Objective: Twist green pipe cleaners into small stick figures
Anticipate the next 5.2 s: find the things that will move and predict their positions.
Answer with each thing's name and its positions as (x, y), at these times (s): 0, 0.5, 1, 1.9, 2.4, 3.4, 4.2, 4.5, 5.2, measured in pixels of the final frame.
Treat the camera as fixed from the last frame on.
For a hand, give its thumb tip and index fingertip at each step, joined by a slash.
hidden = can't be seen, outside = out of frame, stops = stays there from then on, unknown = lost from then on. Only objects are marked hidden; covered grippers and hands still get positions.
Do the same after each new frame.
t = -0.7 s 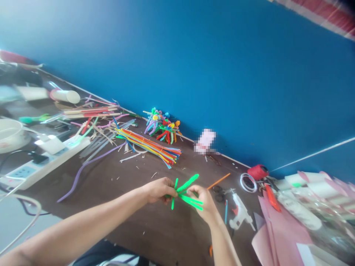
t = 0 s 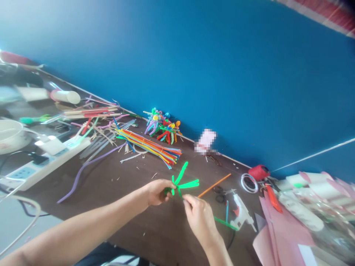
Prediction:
green pipe cleaner figure: (177, 187) (180, 192) (182, 193) (182, 192) (182, 196) (180, 188) (178, 187) (176, 185) (176, 184)
left hand: (177, 187)/(174, 189) (181, 197)/(181, 195) (185, 190)/(181, 196) (184, 192)/(182, 194) (181, 200)/(179, 202) (181, 187)/(178, 189) (175, 189)/(174, 194) (177, 184)/(175, 187) (178, 184)/(175, 186)
right hand: (189, 201)/(182, 203) (185, 192)/(182, 193) (185, 193)/(184, 196) (184, 198)/(181, 204) (185, 201)/(182, 205) (188, 197)/(182, 193) (184, 198)/(178, 194) (185, 199)/(177, 193) (188, 200)/(185, 202)

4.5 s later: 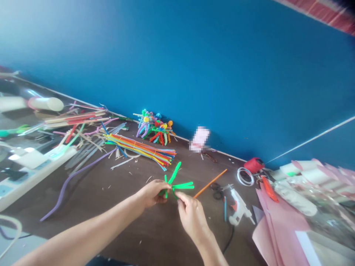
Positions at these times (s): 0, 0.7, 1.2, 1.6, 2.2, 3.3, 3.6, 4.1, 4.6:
green pipe cleaner figure: (171, 187) (171, 186) (167, 178) (176, 184) (178, 189) (178, 195) (175, 191) (173, 187) (177, 198)
left hand: (172, 186)/(170, 189) (173, 185)/(170, 188) (167, 175)/(164, 177) (177, 184)/(176, 183) (178, 189)/(178, 190) (174, 200)/(171, 205) (174, 194)/(171, 200) (174, 186)/(172, 189) (178, 199)/(173, 203)
right hand: (181, 201)/(173, 194) (184, 201)/(182, 203) (202, 197)/(199, 190) (184, 200)/(177, 194) (184, 196)/(185, 203) (182, 197)/(179, 201) (183, 197)/(178, 196) (182, 200)/(177, 198) (186, 192)/(186, 194)

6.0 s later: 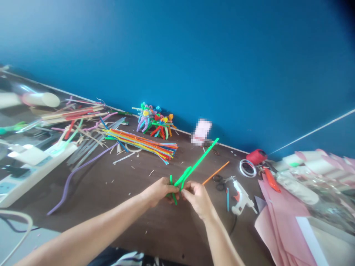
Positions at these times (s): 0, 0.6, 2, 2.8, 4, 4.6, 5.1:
left hand: (180, 190)/(180, 195) (180, 191)/(179, 193) (179, 181)/(175, 185) (181, 182)/(178, 186) (175, 195)/(172, 199) (177, 181)/(173, 187) (177, 180)/(174, 183)

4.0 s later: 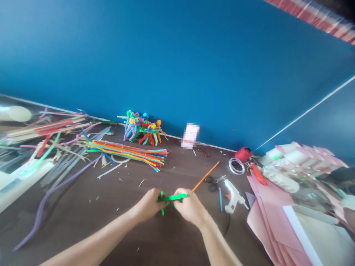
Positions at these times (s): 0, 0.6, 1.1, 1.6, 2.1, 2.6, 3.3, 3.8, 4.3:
green pipe cleaner figure: (169, 199) (167, 189) (167, 190) (168, 190) (169, 190) (167, 191) (169, 204) (167, 191) (166, 200)
left hand: (167, 203)/(164, 208) (169, 188)/(165, 194) (168, 187)/(165, 191) (171, 189)/(169, 192) (172, 188)/(169, 193) (172, 190)/(169, 191) (170, 205)/(167, 209) (170, 192)/(167, 198) (169, 201)/(166, 204)
right hand: (177, 201)/(174, 203) (175, 197)/(169, 195) (176, 196)/(172, 197) (172, 192)/(170, 195) (173, 192)/(172, 194) (173, 193)/(173, 195) (175, 206)/(174, 207) (177, 197)/(171, 199) (174, 203)/(173, 208)

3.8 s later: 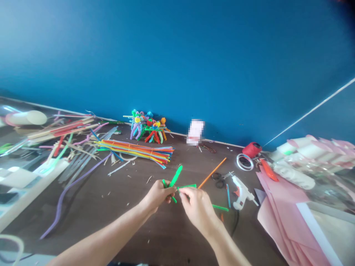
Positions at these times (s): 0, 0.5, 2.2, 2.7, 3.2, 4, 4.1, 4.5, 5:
green pipe cleaner figure: (174, 188) (174, 196) (176, 185) (174, 181) (178, 185) (180, 203) (180, 203) (178, 194) (176, 197)
left hand: (177, 188)/(174, 194) (176, 197)/(173, 199) (176, 185)/(174, 187) (174, 181)/(173, 183) (182, 186)/(181, 187) (178, 210)/(175, 215) (177, 209)/(173, 215) (179, 203)/(176, 207) (180, 199)/(174, 203)
right hand: (184, 193)/(178, 195) (181, 199)/(180, 204) unknown

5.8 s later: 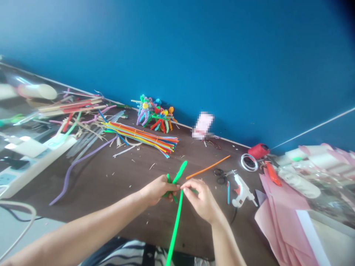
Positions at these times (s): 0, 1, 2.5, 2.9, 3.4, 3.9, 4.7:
green pipe cleaner figure: (177, 185) (184, 186) (186, 182) (185, 186) stops
left hand: (183, 188)/(178, 193) (185, 191)/(185, 191) (180, 183)/(182, 183) (180, 188)/(186, 184) (186, 184)/(186, 186) (188, 186)/(185, 188) (180, 191)/(177, 199)
right hand: (187, 190)/(182, 191) (190, 196)/(187, 201) (187, 188)/(186, 184) (191, 185)/(187, 178) (191, 185)/(187, 183) (194, 183)/(192, 183) (190, 186)/(188, 188)

